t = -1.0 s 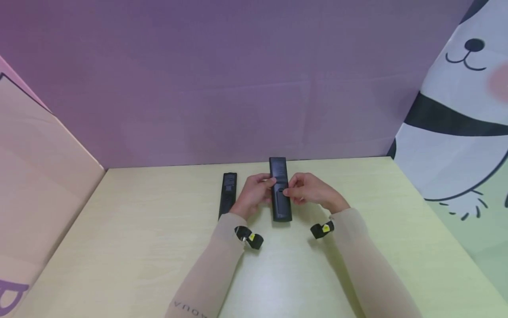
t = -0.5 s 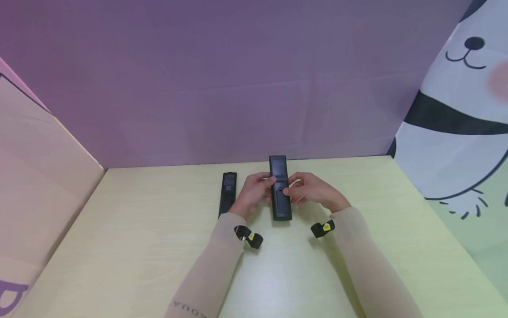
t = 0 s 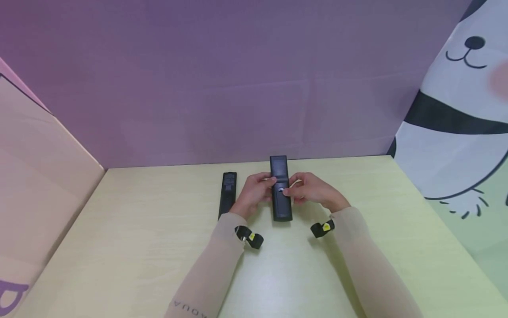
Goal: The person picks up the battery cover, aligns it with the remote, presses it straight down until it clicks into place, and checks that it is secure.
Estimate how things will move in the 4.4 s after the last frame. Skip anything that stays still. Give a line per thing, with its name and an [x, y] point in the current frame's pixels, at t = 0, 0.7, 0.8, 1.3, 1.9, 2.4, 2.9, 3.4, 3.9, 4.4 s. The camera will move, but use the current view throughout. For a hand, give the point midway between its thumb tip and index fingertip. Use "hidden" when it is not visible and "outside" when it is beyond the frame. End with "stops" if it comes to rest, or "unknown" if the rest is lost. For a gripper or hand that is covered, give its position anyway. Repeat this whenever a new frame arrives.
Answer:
left hand: [277, 176] [277, 177] [277, 177] [275, 176] [274, 178] [274, 183] [274, 184] stops

